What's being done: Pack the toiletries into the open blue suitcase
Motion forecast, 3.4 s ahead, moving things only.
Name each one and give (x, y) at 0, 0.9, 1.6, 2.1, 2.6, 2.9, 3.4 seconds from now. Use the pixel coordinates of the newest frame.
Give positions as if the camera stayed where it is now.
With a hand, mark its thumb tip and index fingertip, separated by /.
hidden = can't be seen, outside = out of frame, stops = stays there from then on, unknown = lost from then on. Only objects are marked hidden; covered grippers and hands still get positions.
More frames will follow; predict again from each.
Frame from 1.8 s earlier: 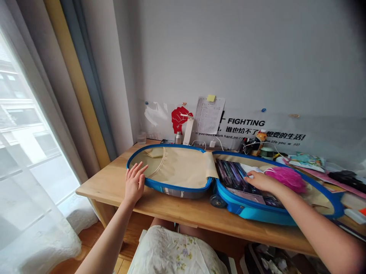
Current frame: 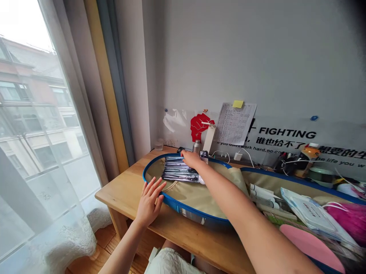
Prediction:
white soft packet: (312, 213) (312, 213) (304, 206) (290, 177) (168, 187) (166, 190) (167, 187)
left hand: (161, 194)/(166, 183) (161, 194)/(165, 183) (161, 194)/(165, 183) (161, 194)/(165, 181) (161, 194)/(155, 177) (161, 194)/(158, 178) (161, 193)/(161, 177)
right hand: (181, 161)/(181, 156) (246, 163)/(252, 169) (289, 205)/(294, 193) (287, 180)/(286, 170) (176, 190)/(171, 182) (169, 191)/(164, 186) (166, 193)/(165, 182)

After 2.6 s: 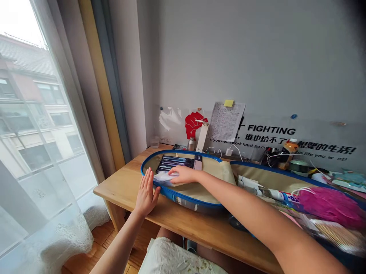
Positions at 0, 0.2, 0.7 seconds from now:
right hand: (172, 182)/(168, 175) (165, 184)/(161, 179) (162, 185)/(161, 176)

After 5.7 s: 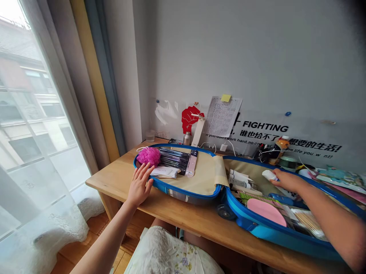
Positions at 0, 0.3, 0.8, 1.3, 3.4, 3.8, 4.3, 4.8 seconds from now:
white toothpaste tube: (273, 177) (256, 159) (167, 161) (163, 168) (166, 169) stops
small blue bottle: (284, 200) (284, 200) (284, 200) (284, 200) hidden (226, 162) (166, 162) (163, 170)
right hand: (270, 178)/(271, 177) (244, 153)/(245, 148) (168, 164)/(170, 159) (164, 171)/(163, 165) unknown

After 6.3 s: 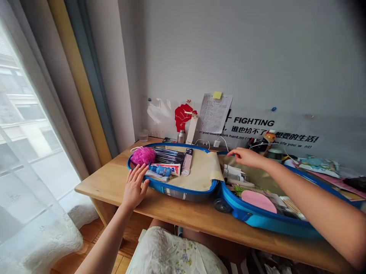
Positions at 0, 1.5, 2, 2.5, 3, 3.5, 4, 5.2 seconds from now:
pink oval sponge: (259, 201) (258, 178) (185, 177) (179, 179) (181, 178) stops
pink and green sachet: hidden (251, 191) (251, 191) (251, 191) (251, 191) (251, 191) (250, 191) (246, 153)
right hand: (237, 157)/(227, 156) (258, 168)/(260, 170) (187, 171)/(186, 169) (173, 183)/(170, 184) (185, 160)/(180, 163) (252, 174)/(244, 174) (255, 194)/(253, 191) (244, 158)/(246, 157)

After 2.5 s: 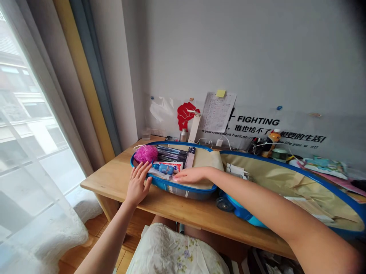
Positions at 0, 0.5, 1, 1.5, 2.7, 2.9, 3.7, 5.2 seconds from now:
pink and green sachet: (254, 191) (254, 191) (254, 191) (253, 191) (249, 152) (237, 152) (190, 156) (187, 161)
right hand: (175, 181)/(172, 182) (187, 159)/(182, 161) (255, 173)/(247, 173) (258, 193)/(256, 190) (247, 157)/(249, 157) (237, 146)/(237, 149) (188, 149)/(190, 151) (213, 139)/(209, 135)

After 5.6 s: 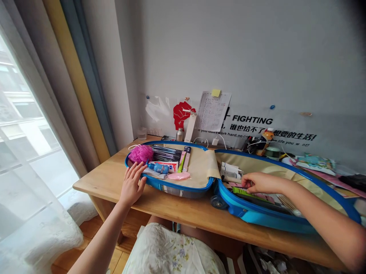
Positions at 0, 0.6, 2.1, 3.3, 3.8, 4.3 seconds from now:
pink and green sachet: (250, 194) hidden (192, 151) (185, 161) stops

